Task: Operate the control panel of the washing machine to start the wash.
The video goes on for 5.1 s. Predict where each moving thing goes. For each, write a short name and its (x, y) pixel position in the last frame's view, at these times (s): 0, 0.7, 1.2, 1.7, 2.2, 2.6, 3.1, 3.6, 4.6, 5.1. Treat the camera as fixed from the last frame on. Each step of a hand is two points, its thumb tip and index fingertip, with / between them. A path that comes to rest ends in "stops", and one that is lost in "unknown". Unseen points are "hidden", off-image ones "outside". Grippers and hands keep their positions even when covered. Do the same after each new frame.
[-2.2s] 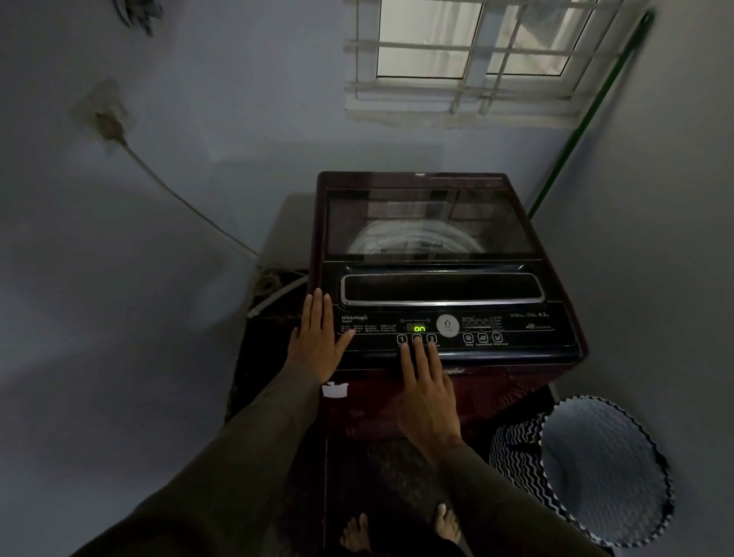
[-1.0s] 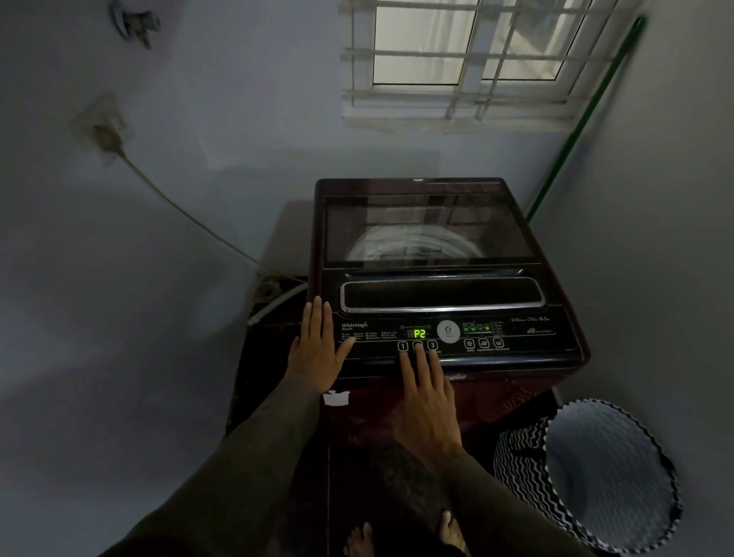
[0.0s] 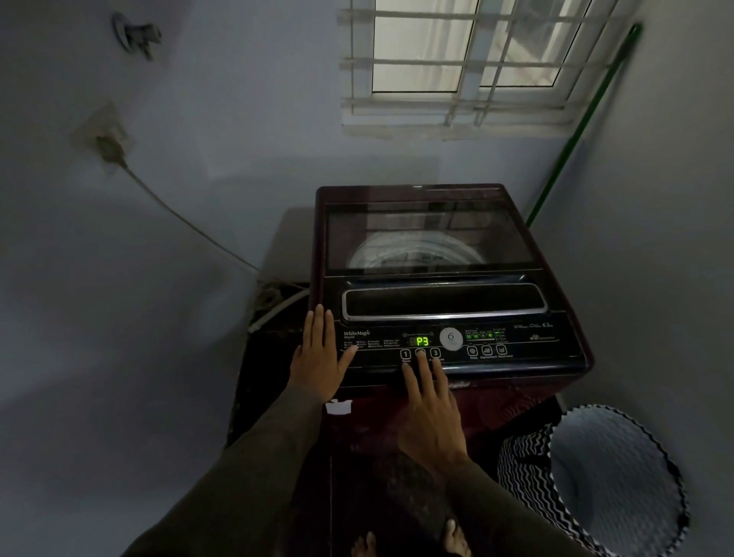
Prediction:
right hand: (405, 423)/(407, 360) (407, 421)/(408, 361) (412, 418)/(409, 359) (413, 419)/(409, 358) (412, 421)/(409, 358) (408, 423)/(408, 359) (407, 425)/(409, 358) (422, 411)/(433, 357) stops

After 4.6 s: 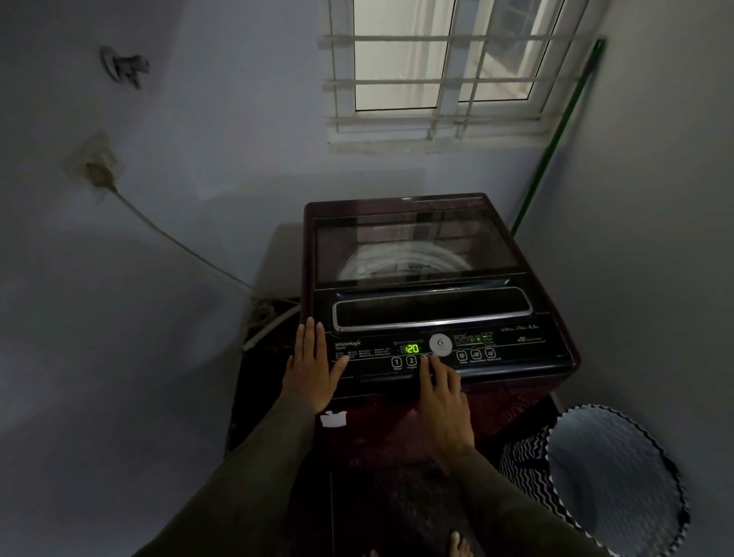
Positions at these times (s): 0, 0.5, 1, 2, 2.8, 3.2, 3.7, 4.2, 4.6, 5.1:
right hand: (413, 420)/(426, 361) (414, 419)/(427, 362) (447, 403)/(463, 357) (444, 399)/(469, 352) (470, 407)/(491, 353) (410, 407)/(427, 356) (419, 420)/(427, 361) (427, 412)/(428, 356) (423, 422)/(428, 360) (413, 398)/(432, 357)

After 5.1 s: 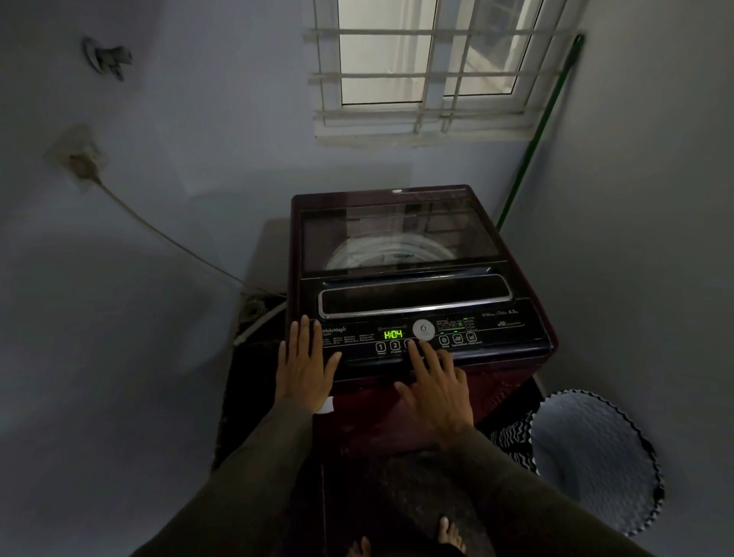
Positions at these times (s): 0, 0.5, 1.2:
left hand: (337, 351)/(313, 321) (361, 356)/(341, 327) (401, 337)/(375, 306)
right hand: (395, 380)/(414, 342) (395, 367)/(416, 331) (424, 339)/(444, 300)

